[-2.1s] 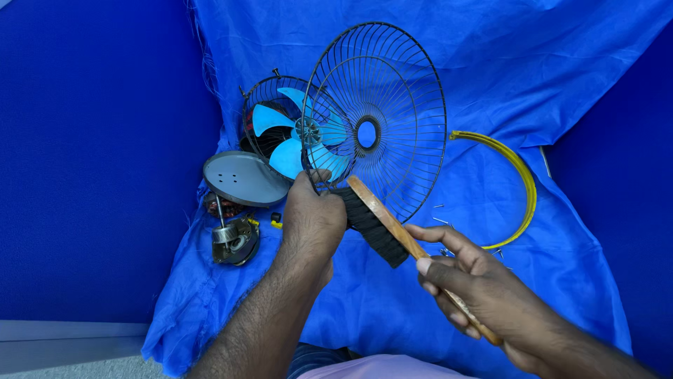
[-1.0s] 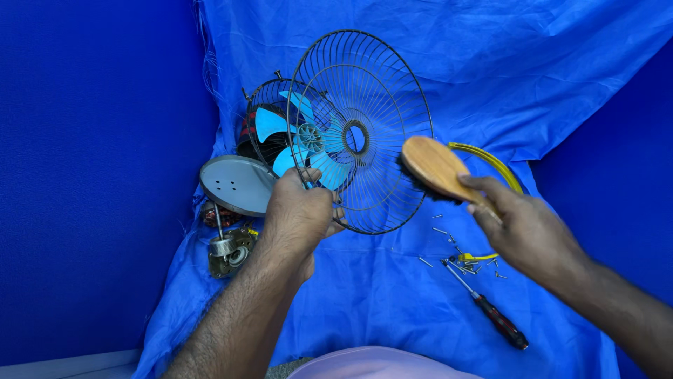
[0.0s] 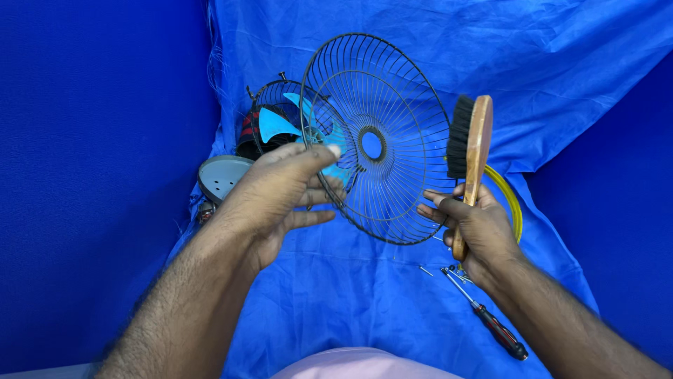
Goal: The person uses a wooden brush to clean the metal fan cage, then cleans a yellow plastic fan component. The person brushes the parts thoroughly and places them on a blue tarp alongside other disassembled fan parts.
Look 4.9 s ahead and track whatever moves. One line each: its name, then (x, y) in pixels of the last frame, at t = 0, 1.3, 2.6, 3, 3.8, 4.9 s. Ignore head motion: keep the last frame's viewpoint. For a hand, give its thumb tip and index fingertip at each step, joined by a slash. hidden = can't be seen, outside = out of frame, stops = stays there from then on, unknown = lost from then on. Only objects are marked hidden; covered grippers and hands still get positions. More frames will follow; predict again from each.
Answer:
black wire fan cage cover: (376, 140) (355, 129) (360, 182) (343, 159) (384, 176) (376, 155)
wooden brush with black bristles: (473, 156) (439, 169) (419, 213) (402, 223) (477, 153) (444, 152)
left hand: (333, 156)/(332, 160) (328, 195)/(313, 153) (320, 212)/(313, 188) (312, 194)/(301, 172) (324, 174)/(322, 172) (338, 180)/(320, 162)
right hand: (440, 199)/(457, 193) (464, 204)/(455, 168) (454, 247)/(446, 208) (443, 265)/(434, 226) (458, 202)/(470, 193) (476, 186)/(473, 159)

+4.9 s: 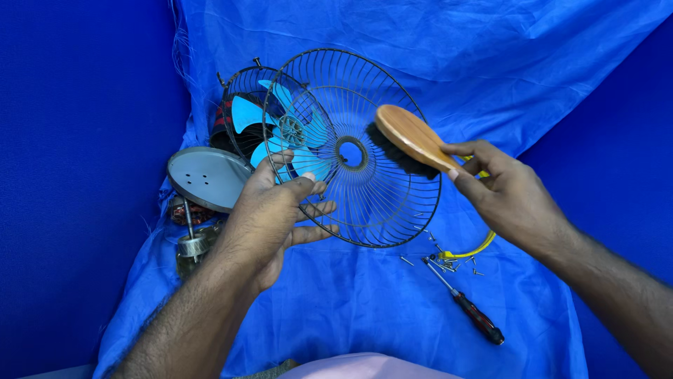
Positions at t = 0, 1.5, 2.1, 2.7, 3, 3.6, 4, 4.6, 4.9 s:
black wire fan cage cover: (351, 148) (407, 159) (348, 164) (398, 139) (375, 169) (376, 163) (374, 161) (369, 152) (374, 159)
wooden brush with black bristles: (419, 145) (503, 173) (416, 193) (374, 157) (418, 140) (450, 154) (451, 163) (431, 158) (443, 150)
left hand: (313, 174)/(295, 156) (348, 192)/(325, 171) (317, 107)/(352, 109) (309, 117)/(351, 111) (305, 127)/(337, 110) (305, 122)/(345, 112) (307, 117)/(349, 110) (298, 109)/(341, 98) (307, 116)/(349, 107)
right hand: (449, 178)/(446, 152) (485, 189)/(485, 187) (430, 249)/(446, 209) (417, 210)/(418, 157) (445, 194)/(450, 146) (467, 197)/(473, 157) (467, 204)/(474, 165) (463, 208)/(468, 164) (462, 197)/(470, 157)

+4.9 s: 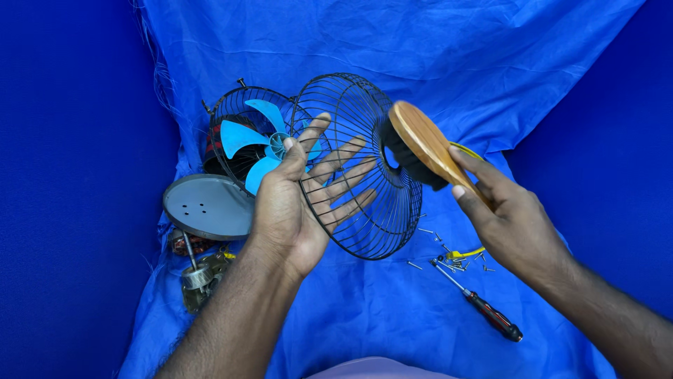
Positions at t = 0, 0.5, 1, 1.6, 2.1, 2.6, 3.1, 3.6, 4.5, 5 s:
black wire fan cage cover: (357, 166) (361, 158) (363, 157) (361, 152) (337, 154) (357, 128) (356, 151) (394, 158) (351, 151) (370, 156)
wooden brush with black bristles: (429, 149) (418, 145) (422, 138) (413, 133) (391, 159) (358, 185) (412, 133) (451, 97) (404, 153) (425, 140)
left hand: (286, 132)/(328, 118) (286, 128)/(317, 106) (282, 123)/(316, 104) (276, 122)/(309, 102) (274, 124)/(305, 105) (284, 121)/(304, 96) (288, 120)/(320, 96) (348, 129)/(382, 110) (299, 122)/(316, 99) (303, 126)/(323, 104)
right hand: (452, 195)/(456, 154) (440, 196)/(443, 151) (444, 177)/(446, 133) (438, 176)/(438, 129) (432, 208)/(427, 158) (406, 236)/(399, 179) (442, 183)/(448, 136) (439, 134)/(438, 141) (430, 206)/(438, 159) (443, 180)/(448, 131)

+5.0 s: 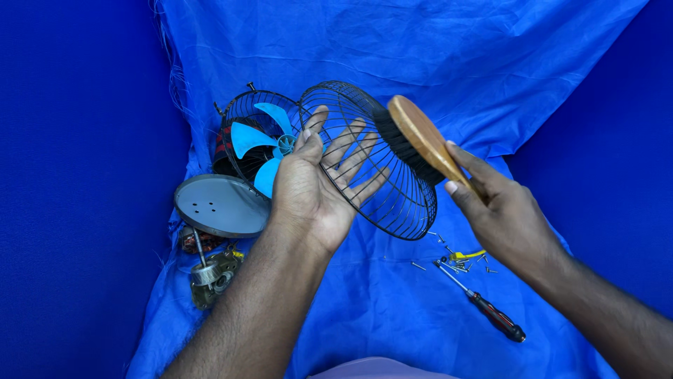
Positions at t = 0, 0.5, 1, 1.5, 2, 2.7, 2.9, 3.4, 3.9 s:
black wire fan cage cover: (369, 160) (361, 160) (339, 157) (353, 142) (345, 160) (357, 142) (373, 162) (415, 173) (408, 178)
wooden brush with black bristles: (423, 144) (418, 148) (397, 175) (375, 206) (403, 174) (377, 205) (427, 162) (455, 118) (422, 106)
left hand: (303, 130)/(322, 109) (299, 130)/(319, 108) (295, 137)/(314, 113) (297, 138)/(314, 116) (299, 139)/(314, 116) (303, 135)/(319, 112) (316, 132)/(333, 116) (385, 151)/(398, 129) (354, 129)/(374, 115)
right hand: (440, 183)/(445, 135) (437, 191)/(440, 146) (437, 228)/(434, 178) (428, 253)/(423, 192) (438, 232)/(438, 175) (426, 252)/(421, 194) (458, 214)/(462, 171) (448, 152)/(444, 164) (430, 165)/(430, 159)

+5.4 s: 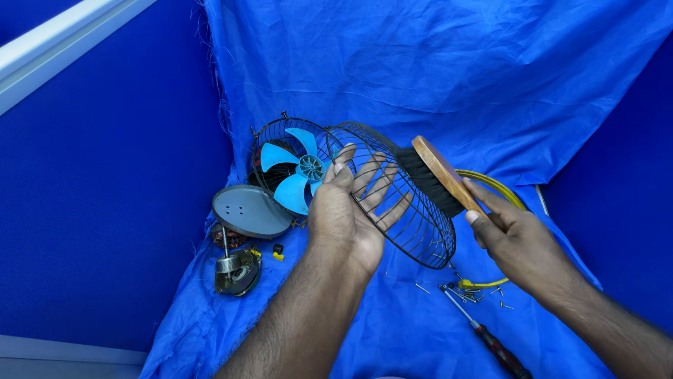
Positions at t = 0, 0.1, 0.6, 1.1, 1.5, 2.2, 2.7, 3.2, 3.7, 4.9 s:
black wire fan cage cover: (391, 195) (392, 195) (388, 181) (360, 155) (388, 196) (355, 178) (391, 188) (411, 196) (399, 195) (378, 156)
wooden brush with black bristles: (440, 179) (439, 175) (436, 165) (414, 198) (432, 182) (410, 196) (485, 145) (438, 131) (431, 143) (404, 211)
left hand: (341, 166)/(354, 146) (340, 164)/(352, 144) (337, 154)/(350, 137) (340, 157)/(350, 137) (340, 166)/(353, 149) (329, 164)/(341, 146) (341, 168)/(358, 146) (357, 173)/(379, 171) (335, 156)/(363, 143) (336, 170)/(350, 150)
right hand: (458, 212)/(464, 173) (455, 211)/(458, 169) (459, 211)/(463, 173) (449, 249)/(447, 198) (450, 229)/(447, 182) (447, 251)/(445, 200) (470, 188)/(475, 196) (429, 173)/(431, 183) (451, 193)/(449, 185) (448, 260)/(438, 207)

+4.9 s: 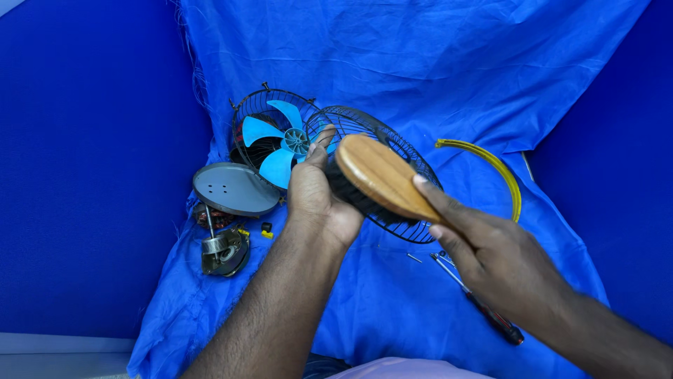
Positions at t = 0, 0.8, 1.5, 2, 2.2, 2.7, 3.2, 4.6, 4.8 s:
black wire fan cage cover: (363, 126) (392, 170) (386, 168) (383, 167) (385, 166) (406, 181) (393, 177) (378, 167) (349, 164)
wooden brush with black bristles: (389, 183) (445, 148) (437, 150) (428, 152) (447, 135) (447, 119) (411, 104) (430, 146) (404, 164)
left hand: (319, 142)/(333, 121) (329, 141)/(349, 121) (330, 134)/(349, 114) (326, 135)/(344, 118) (327, 136)/(348, 114) (360, 159)/(384, 142) (330, 126)/(354, 113) (314, 138)/(335, 118) (299, 138)/(319, 120)
right hand: (434, 232)/(424, 178) (468, 186)/(466, 144) (452, 182)/(451, 138) (458, 202)/(457, 157) (463, 178)/(465, 160) (435, 152)/(434, 156) (430, 155)/(431, 147) (450, 178)/(452, 135) (443, 219)/(442, 166)

